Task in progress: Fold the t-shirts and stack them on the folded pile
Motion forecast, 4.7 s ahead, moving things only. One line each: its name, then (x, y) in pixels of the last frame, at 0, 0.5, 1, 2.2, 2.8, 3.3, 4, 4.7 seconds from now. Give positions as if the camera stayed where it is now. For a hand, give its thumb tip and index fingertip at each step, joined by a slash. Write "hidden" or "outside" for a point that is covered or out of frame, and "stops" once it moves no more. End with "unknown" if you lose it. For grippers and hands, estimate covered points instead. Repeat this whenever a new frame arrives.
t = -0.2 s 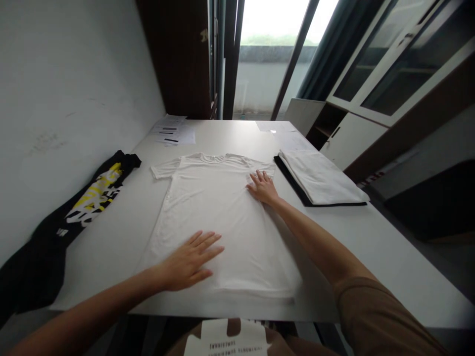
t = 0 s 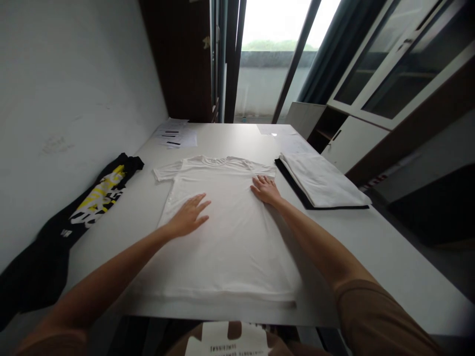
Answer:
left hand: (207, 216)/(211, 202) (177, 181)/(170, 175) (169, 182)/(161, 176) (200, 213)/(200, 198) (194, 206)/(192, 193) stops
right hand: (252, 187)/(253, 178) (254, 185)/(256, 177) (255, 185)/(258, 178) (251, 187)/(246, 180) (243, 196)/(238, 188) stops

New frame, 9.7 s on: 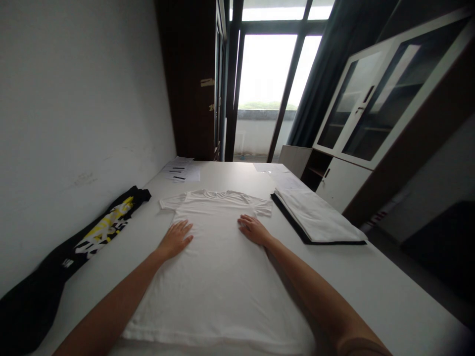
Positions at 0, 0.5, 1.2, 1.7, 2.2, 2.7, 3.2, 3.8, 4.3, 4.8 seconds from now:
left hand: (191, 236)/(192, 225) (191, 236)/(192, 225) (191, 236)/(193, 226) (194, 246)/(197, 229) (196, 246)/(198, 229) (196, 244)/(195, 227) (205, 217)/(201, 206) unknown

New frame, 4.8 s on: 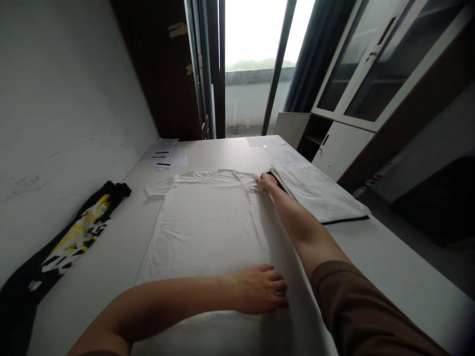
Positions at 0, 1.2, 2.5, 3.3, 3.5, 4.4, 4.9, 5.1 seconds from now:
white t-shirt: (209, 239) (195, 238) (190, 238) (187, 241) (183, 244) (195, 240) (210, 235) (210, 235)
left hand: (281, 308)/(283, 305) (215, 301)/(208, 302) (220, 317)/(231, 283) (143, 273)/(140, 269) (143, 283)/(138, 278) (154, 287)/(158, 255) (205, 295)/(219, 274) (204, 304)/(219, 287)

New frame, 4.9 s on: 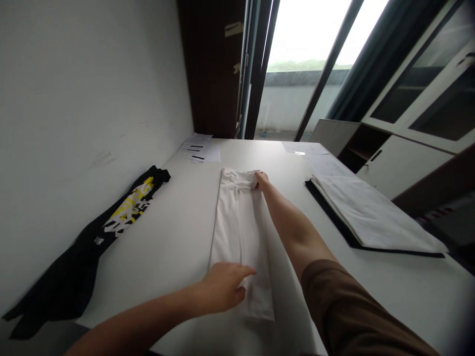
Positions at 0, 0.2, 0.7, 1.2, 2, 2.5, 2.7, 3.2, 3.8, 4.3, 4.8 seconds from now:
white t-shirt: (240, 233) (240, 234) (241, 233) (241, 232) (245, 233) (243, 234) (244, 236) (243, 236) (248, 255) (246, 257) (243, 230)
left hand: (242, 291)/(256, 274) (241, 300)/(256, 287) (252, 288)/(255, 271) (251, 303)/(262, 275) (253, 307)/(268, 289) (220, 264)/(235, 253) (217, 292)/(235, 270) (207, 298)/(227, 274) (228, 311)/(239, 313) (229, 221)/(239, 227) (231, 193)/(231, 199)
right hand: (253, 171)/(253, 172) (250, 177)/(251, 171) (254, 176)/(255, 171) (245, 184)/(245, 178) (255, 193)/(254, 185) (278, 258)/(264, 244) (274, 293)/(256, 267) (247, 294)/(236, 284) (281, 317)/(257, 315) (264, 228)/(258, 230) (254, 199)/(253, 202)

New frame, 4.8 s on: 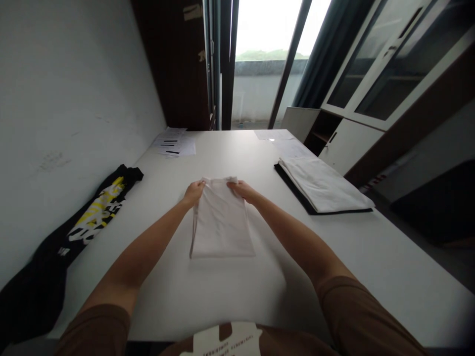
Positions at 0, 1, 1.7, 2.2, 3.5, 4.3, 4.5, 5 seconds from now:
left hand: (205, 183)/(206, 188) (215, 198)/(214, 188) (229, 260)/(241, 244) (238, 270)/(249, 247) (244, 286)/(257, 257) (192, 192)/(192, 192) (195, 196)/(194, 195) (207, 206)/(205, 192)
right hand: (228, 185)/(227, 189) (225, 196)/(224, 187) (226, 195)/(223, 186) (210, 204)/(203, 194) (236, 191)/(236, 182) (234, 193)/(237, 186) (229, 201)/(229, 193) (235, 204)/(227, 195)

